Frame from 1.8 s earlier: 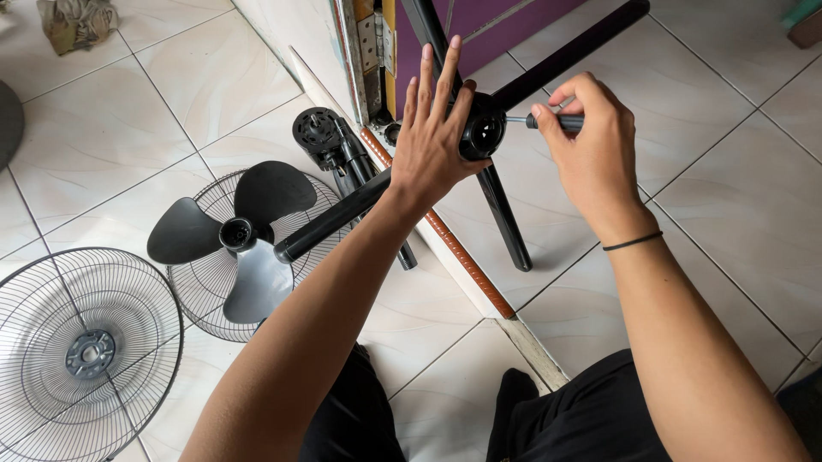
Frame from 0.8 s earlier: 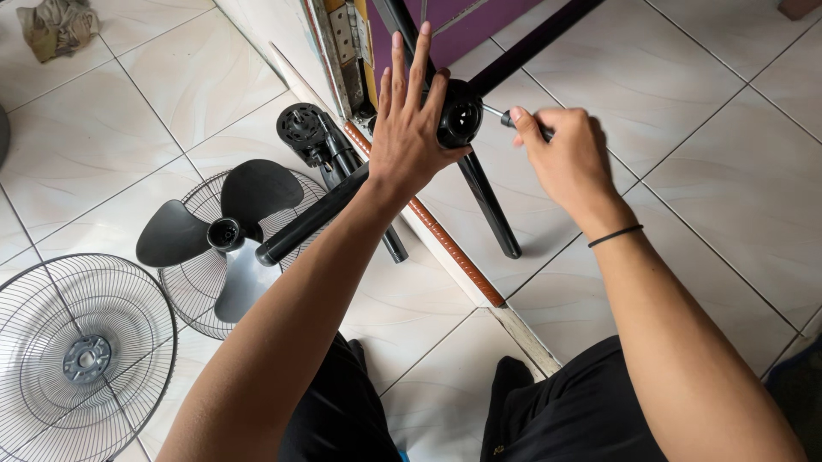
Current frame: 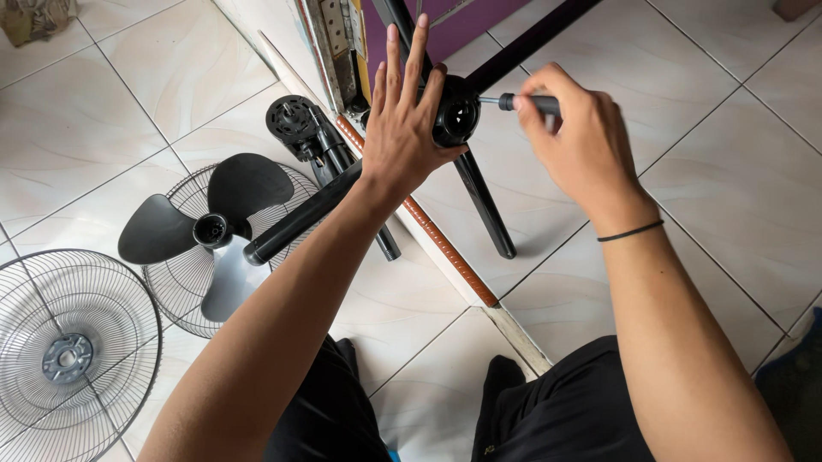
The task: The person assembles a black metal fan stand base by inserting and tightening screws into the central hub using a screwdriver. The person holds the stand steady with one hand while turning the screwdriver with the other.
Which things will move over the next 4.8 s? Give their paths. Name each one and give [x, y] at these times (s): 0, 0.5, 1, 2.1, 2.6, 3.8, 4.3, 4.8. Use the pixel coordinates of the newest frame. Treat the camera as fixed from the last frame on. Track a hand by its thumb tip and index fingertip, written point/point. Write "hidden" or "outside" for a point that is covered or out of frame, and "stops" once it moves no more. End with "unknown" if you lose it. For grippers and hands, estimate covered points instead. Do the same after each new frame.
right hand: [516, 93]/[531, 102] [507, 91]/[522, 103] [511, 90]/[518, 103] [535, 83]/[547, 105] [530, 86]/[537, 97] [525, 91]/[535, 95] [541, 95]/[547, 95] [536, 101]/[544, 95]

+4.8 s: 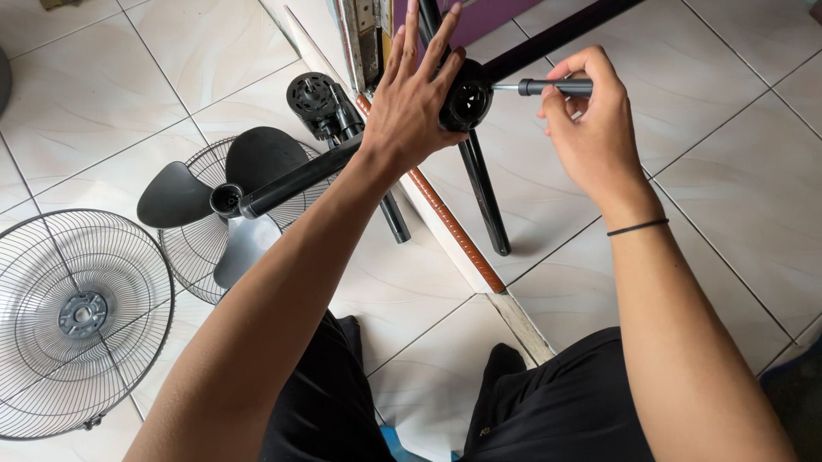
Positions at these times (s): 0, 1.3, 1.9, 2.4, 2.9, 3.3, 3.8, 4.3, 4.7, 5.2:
black-handled screwdriver: [542, 87] [539, 83] [532, 84] [536, 90] [540, 86] [532, 91] [534, 91] [526, 98] [529, 94] [536, 100]
left hand: [465, 139]/[460, 50] [469, 133]/[459, 40] [455, 113]/[506, 89] [468, 119]/[497, 84] [469, 117]/[499, 82] [462, 116]/[494, 85] [464, 117]/[494, 84] [465, 119]/[495, 86] [466, 132]/[476, 49] [472, 135]/[464, 32]
right hand: [544, 85]/[552, 80] [540, 71]/[549, 79] [530, 55]/[547, 71] [613, 22]/[618, 15] [577, 79]/[593, 66] [594, 78]/[614, 58] [585, 80]/[608, 52] [524, 108]/[538, 98] [525, 93]/[540, 89] [543, 86]/[549, 100]

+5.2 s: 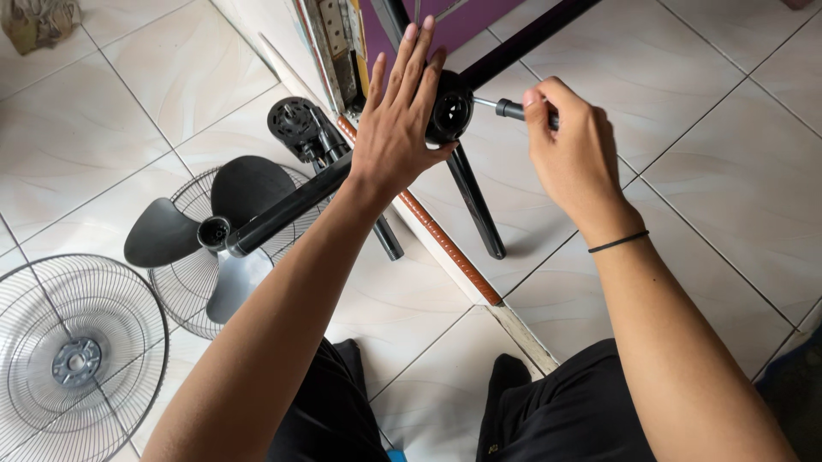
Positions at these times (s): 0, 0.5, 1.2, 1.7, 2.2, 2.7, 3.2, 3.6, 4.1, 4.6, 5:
left hand: [457, 147]/[439, 44] [457, 146]/[437, 50] [457, 150]/[441, 50] [458, 149]/[441, 49] [458, 147]/[442, 50] [459, 148]/[444, 54] stops
right hand: [524, 96]/[531, 109] [515, 93]/[524, 103] [515, 102]/[523, 102] [521, 99]/[530, 107] [517, 98]/[524, 111] [508, 107]/[525, 92] [508, 101]/[522, 96] [511, 96]/[518, 102] [513, 95]/[529, 88] [514, 88]/[527, 84] [517, 94]/[526, 95]

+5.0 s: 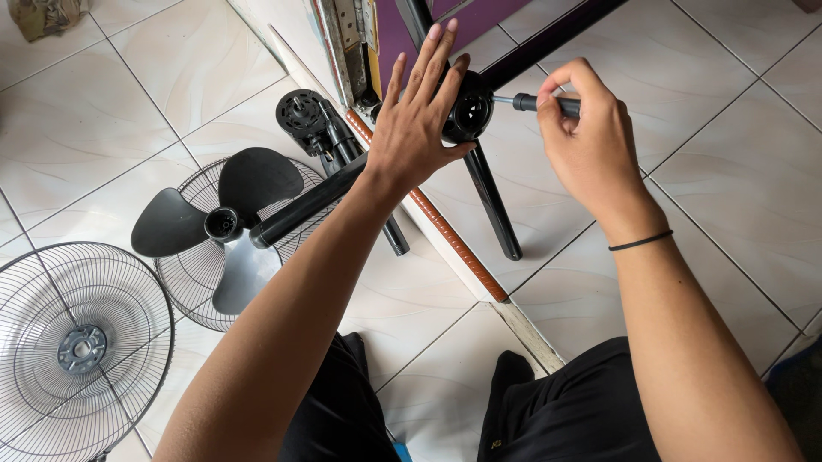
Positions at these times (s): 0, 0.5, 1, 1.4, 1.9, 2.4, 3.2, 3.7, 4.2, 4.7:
right hand: [537, 92]/[546, 93] [537, 99]/[545, 92] [538, 95]/[547, 95] [530, 104]/[541, 99] [532, 102]/[545, 94] [532, 112]/[540, 97] [532, 105]/[546, 86] [536, 101]/[545, 99] [535, 104]/[546, 104] [531, 110]/[549, 94]

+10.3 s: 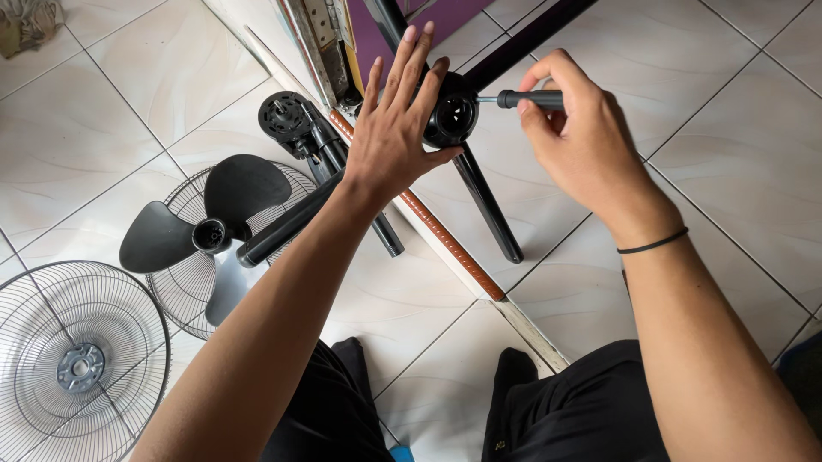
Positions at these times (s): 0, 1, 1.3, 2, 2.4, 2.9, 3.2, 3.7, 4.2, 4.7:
right hand: [518, 101]/[531, 91] [526, 96]/[539, 106] [520, 93]/[533, 103] [518, 103]/[523, 109] [515, 96]/[526, 97] [517, 102]/[523, 97] [517, 106]/[520, 95] [506, 103]/[512, 94] [521, 96]/[525, 104] [515, 99]/[522, 107]

